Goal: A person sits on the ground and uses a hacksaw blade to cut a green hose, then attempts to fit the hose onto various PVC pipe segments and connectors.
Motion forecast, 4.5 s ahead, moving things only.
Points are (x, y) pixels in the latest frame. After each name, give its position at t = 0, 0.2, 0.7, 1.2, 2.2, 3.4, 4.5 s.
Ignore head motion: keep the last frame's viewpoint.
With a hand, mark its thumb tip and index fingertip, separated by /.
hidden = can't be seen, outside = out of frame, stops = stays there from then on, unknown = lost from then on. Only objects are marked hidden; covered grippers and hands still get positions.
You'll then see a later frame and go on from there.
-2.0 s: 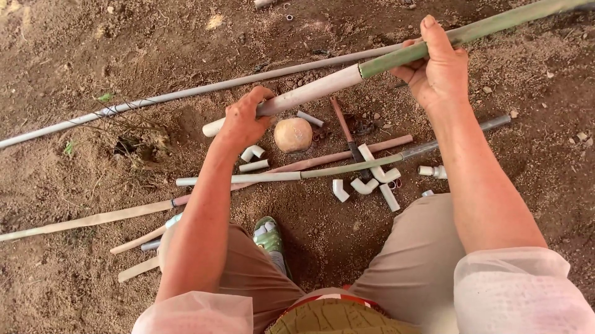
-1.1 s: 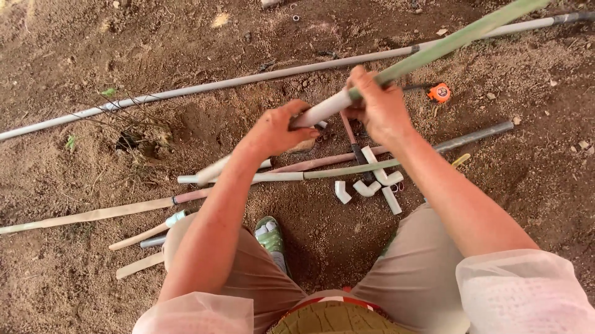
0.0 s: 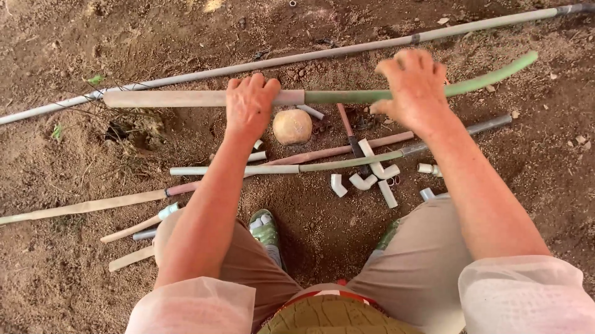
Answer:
green hose joined to a pale PVC pipe: (318, 96) (324, 99) (337, 103) (326, 103) (336, 106) (304, 92) (303, 99)
left hand: (269, 96)/(270, 93) (276, 97)/(278, 98) (295, 117)/(287, 112) (296, 123)/(278, 119) (304, 128)/(285, 124) (272, 101)/(253, 97) (271, 114)/(257, 108)
right hand: (381, 100)/(380, 74) (380, 106)/(384, 93) (395, 94)/(390, 90) (405, 78)/(425, 84) (447, 82)/(458, 81) (474, 90)/(479, 81) (494, 86)/(506, 90)

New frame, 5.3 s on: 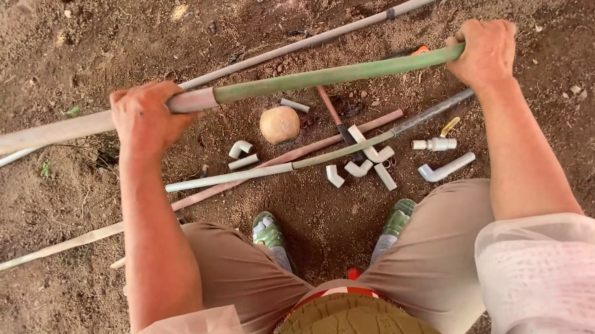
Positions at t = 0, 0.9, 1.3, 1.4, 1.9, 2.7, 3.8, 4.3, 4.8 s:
green hose joined to a pale PVC pipe: (231, 93) (219, 94) (258, 83) (267, 90) (276, 91) (317, 101) (326, 96) (293, 97) (286, 89)
left hand: (200, 109)/(182, 99) (191, 112)/(171, 95) (222, 108)/(201, 98) (230, 116)/(208, 106) (248, 107)/(225, 105) (290, 124)/(270, 116) (298, 123)/(279, 115) (272, 119)/(251, 110) (256, 110)/(238, 102)
right hand: (450, 56)/(461, 52) (448, 58)/(464, 59) (499, 57)/(512, 46) (503, 64)/(515, 52) (417, 72)/(420, 62) (346, 89)/(351, 82) (376, 83)/(383, 76) (396, 81)/(405, 73) (414, 76)/(414, 65)

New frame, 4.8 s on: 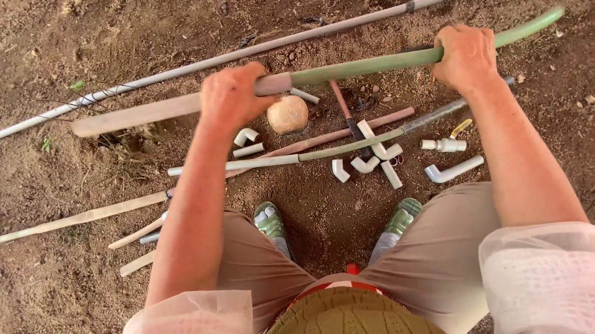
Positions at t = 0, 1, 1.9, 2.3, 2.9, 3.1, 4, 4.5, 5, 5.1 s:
green hose joined to a pale PVC pipe: (305, 77) (272, 79) (261, 73) (306, 69) (239, 80) (262, 70) (246, 71) (269, 77) (324, 79) (331, 81)
left hand: (274, 98)/(256, 88) (247, 100)/(232, 86) (236, 90)/(216, 69) (272, 92)/(245, 74) (215, 96)/(192, 69) (237, 91)/(213, 70) (221, 93)/(196, 69) (244, 101)/(221, 80) (295, 98)/(277, 82) (300, 102)/(284, 86)
right hand: (438, 72)/(439, 61) (469, 64)/(479, 58) (488, 64)/(491, 62) (524, 57)/(535, 47) (486, 69)/(492, 60) (511, 66)/(520, 54) (511, 44)/(527, 54) (531, 53)/(545, 51) (368, 90)/(366, 61) (358, 95)/(355, 66)

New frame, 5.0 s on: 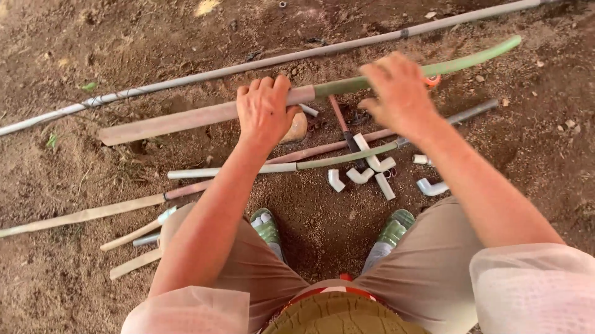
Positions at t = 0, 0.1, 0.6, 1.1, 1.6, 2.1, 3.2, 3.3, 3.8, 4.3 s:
green hose joined to a pale PVC pipe: (326, 89) (333, 91) (319, 122) (309, 116) (312, 113) (308, 115) (328, 115) (331, 120) (323, 119) (335, 125)
left hand: (298, 105)/(283, 89) (303, 109)/(289, 93) (320, 138)/(304, 127) (305, 128)/(292, 121) (319, 117)/(295, 122) (316, 120)/(292, 127) (322, 120)/(308, 139) (324, 122)/(309, 143) (317, 120)/(304, 140) (327, 128)/(311, 151)
right hand: (367, 101)/(365, 74) (357, 105)/(356, 78) (350, 110)/(349, 108) (351, 104)/(349, 101) (357, 99)/(354, 102) (379, 94)/(374, 98) outside/(505, 4) outside/(506, 3) outside/(513, 8) outside

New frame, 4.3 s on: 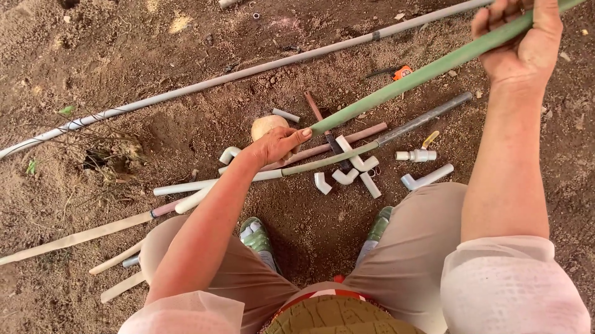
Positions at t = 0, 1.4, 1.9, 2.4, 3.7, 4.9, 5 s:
green hose joined to a pale PVC pipe: (316, 128) (312, 118) (293, 125) (304, 112) (306, 114) (299, 138) (298, 137)
left hand: (309, 131)/(295, 154) (312, 119)/(304, 142) (311, 147)/(297, 119) (297, 139)/(288, 130) (306, 117)/(301, 127) (315, 128)/(310, 143) (312, 129)/(313, 141)
right hand: outside (395, 20)/(396, 29) (361, 42)/(360, 50) (381, 34)/(376, 39) (355, 57)/(362, 60) (311, 103)/(315, 103) (326, 96)/(324, 91)

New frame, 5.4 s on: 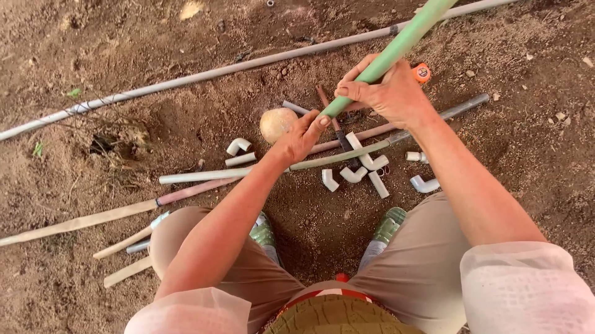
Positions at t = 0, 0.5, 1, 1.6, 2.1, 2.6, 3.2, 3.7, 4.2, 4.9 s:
green hose joined to a pale PVC pipe: (316, 125) (333, 130) (334, 123) (352, 126) (352, 123) (391, 106) (395, 98) (395, 82) (407, 88) (431, 88)
left hand: (325, 118)/(326, 128) (344, 123)/(340, 129) (343, 117)/(340, 124) (358, 125)/(352, 131) (357, 121)/(352, 127) (394, 109)/(387, 113) (394, 99)/(389, 109) (400, 86)/(388, 100) (409, 93)/(400, 98) (441, 90)/(430, 97)
right hand: (340, 89)/(343, 84) (402, 55)/(403, 54) (383, 59)/(394, 60) (449, 17)/(449, 30) (451, 12)/(452, 25) (465, 4)/(459, 32) (472, 1)/(462, 20) outside outside outside

